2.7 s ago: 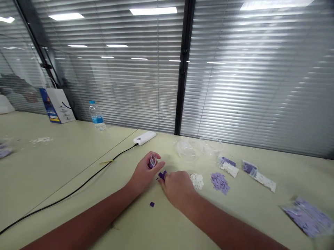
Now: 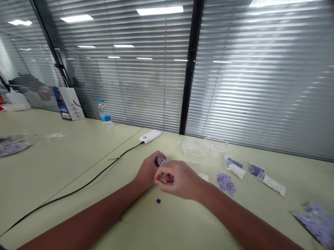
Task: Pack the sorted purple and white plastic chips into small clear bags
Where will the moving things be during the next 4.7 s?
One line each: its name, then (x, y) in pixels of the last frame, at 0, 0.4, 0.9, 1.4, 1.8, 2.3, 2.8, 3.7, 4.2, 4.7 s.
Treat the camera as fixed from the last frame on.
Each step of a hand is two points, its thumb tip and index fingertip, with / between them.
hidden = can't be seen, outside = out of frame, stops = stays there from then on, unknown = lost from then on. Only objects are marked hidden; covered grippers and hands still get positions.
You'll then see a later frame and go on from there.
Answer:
small clear bag of purple chips: (159, 160) (155, 157) (153, 155) (155, 156) (155, 156) (158, 159) (160, 159) (161, 163) (166, 169) (166, 170)
bunch of dark purple chips: (170, 181) hidden hidden hidden hidden (177, 177) (174, 176) (171, 170) hidden hidden
left hand: (166, 162)/(164, 161) (163, 157)/(161, 156) (161, 154)/(159, 154) (162, 155)/(160, 155) (162, 155)/(160, 155) (167, 160)/(164, 160) (168, 160)/(166, 161) (169, 164)/(166, 165) (172, 170)/(170, 170) (173, 173)/(174, 169)
right hand: (158, 185)/(158, 186) (156, 197)/(162, 188) (158, 185)/(157, 180) (159, 186)/(163, 185) (159, 188)/(162, 184) (177, 161)/(177, 162) (166, 177)/(172, 174) (172, 171)/(177, 176) (169, 156)/(176, 169) (168, 152)/(174, 171)

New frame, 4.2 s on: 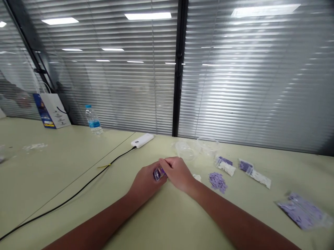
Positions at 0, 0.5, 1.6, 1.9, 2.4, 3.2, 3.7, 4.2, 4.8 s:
small clear bag of purple chips: (158, 174) (159, 174) (154, 167) (150, 163) (145, 156) (144, 156) (146, 156) (147, 158) (148, 159)
bunch of dark purple chips: hidden hidden (165, 175) (164, 177) (162, 183) (158, 193) (161, 187) (166, 187) (167, 176)
left hand: (165, 174)/(163, 175) (166, 177)/(167, 173) (161, 171)/(158, 169) (158, 165)/(155, 162) (154, 153)/(151, 148) (154, 152)/(151, 148) (156, 154)/(153, 149) (157, 155)/(154, 150) (158, 156)/(155, 151)
right hand: (161, 160)/(168, 173) (159, 156)/(165, 175) (161, 179)/(157, 176) (164, 179)/(161, 178) (144, 205)/(145, 188) (151, 195)/(147, 193) (153, 192)/(155, 177) (156, 197)/(152, 171) (165, 192)/(163, 158)

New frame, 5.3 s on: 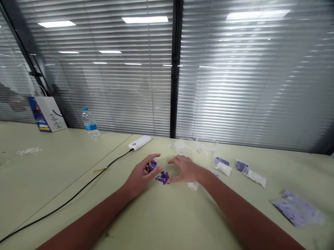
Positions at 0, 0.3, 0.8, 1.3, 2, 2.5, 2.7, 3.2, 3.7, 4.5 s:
small clear bag of purple chips: (151, 165) (150, 165) (152, 163) (151, 164) (159, 170) (151, 163) (153, 163) (154, 165) (158, 168) (152, 161)
left hand: (162, 165)/(160, 156) (160, 164)/(159, 157) (158, 162)/(157, 159) (159, 164)/(155, 158) (167, 173)/(165, 164) (159, 162)/(157, 159) (160, 163)/(157, 159) (161, 165)/(159, 161) (166, 171)/(164, 163) (158, 161)/(156, 158)
right hand: (170, 181)/(169, 164) (167, 177)/(173, 169) (159, 175)/(166, 176) (165, 174)/(169, 179) (164, 157)/(164, 168) (168, 183)/(163, 168) (167, 187)/(163, 174) (164, 177)/(165, 177) (162, 161)/(159, 164) (163, 183)/(157, 186)

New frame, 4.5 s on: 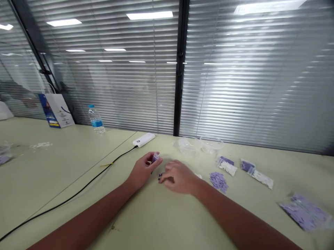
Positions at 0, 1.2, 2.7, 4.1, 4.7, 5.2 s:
small clear bag of purple chips: (156, 158) (157, 163) (164, 168) (155, 157) (157, 160) (159, 162)
bunch of dark purple chips: (161, 177) (167, 175) (169, 181) (169, 181) (163, 177) (167, 178)
left hand: (162, 158)/(160, 155) (161, 156)/(162, 160) (172, 173)/(169, 164) (162, 158)/(159, 154) (163, 161)/(161, 157) (166, 163)/(163, 156)
right hand: (166, 180)/(161, 183) (161, 173)/(171, 174) (167, 157)/(173, 166) (172, 172)/(166, 166) (166, 180)/(165, 176) (171, 181)/(172, 180)

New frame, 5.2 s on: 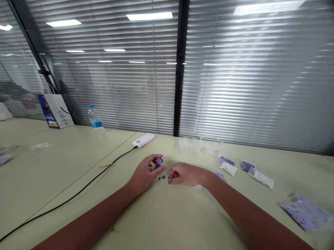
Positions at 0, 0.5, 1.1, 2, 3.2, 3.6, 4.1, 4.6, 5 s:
left hand: (166, 164)/(163, 157) (170, 172)/(168, 163) (164, 162)/(161, 158) (164, 161)/(161, 158) (169, 170)/(167, 163) (165, 164)/(162, 159) (166, 165)/(163, 159) (169, 172)/(167, 163) (169, 173)/(168, 164)
right hand: (171, 182)/(172, 181) (166, 160)/(165, 161) (169, 184)/(167, 176) (166, 181)/(163, 174) (165, 160)/(165, 161) (169, 162)/(170, 167) (171, 184)/(171, 182) (167, 163)/(168, 167) (168, 160)/(166, 163)

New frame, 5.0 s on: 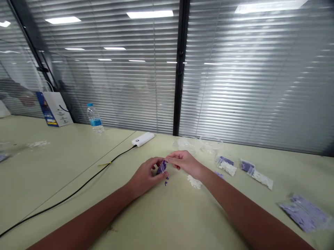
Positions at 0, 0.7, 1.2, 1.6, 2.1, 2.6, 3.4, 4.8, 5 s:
small clear bag of purple chips: (162, 167) (158, 163) (157, 160) (158, 163) (161, 164) (157, 170) (153, 163) (156, 166) (155, 165)
left hand: (168, 172)/(167, 163) (165, 166)/(163, 158) (165, 164)/(162, 156) (167, 166)/(164, 160) (167, 166)/(169, 164) (159, 165)/(165, 169) (154, 154)/(162, 155) (164, 179)/(166, 164) (162, 171)/(164, 163)
right hand: (167, 159)/(165, 162) (169, 164)/(167, 165) (164, 179)/(163, 177) (167, 158)/(165, 160) (169, 154)/(164, 157) (170, 165)/(160, 163) (169, 170)/(165, 171) (173, 175)/(166, 179) (170, 180)/(165, 177)

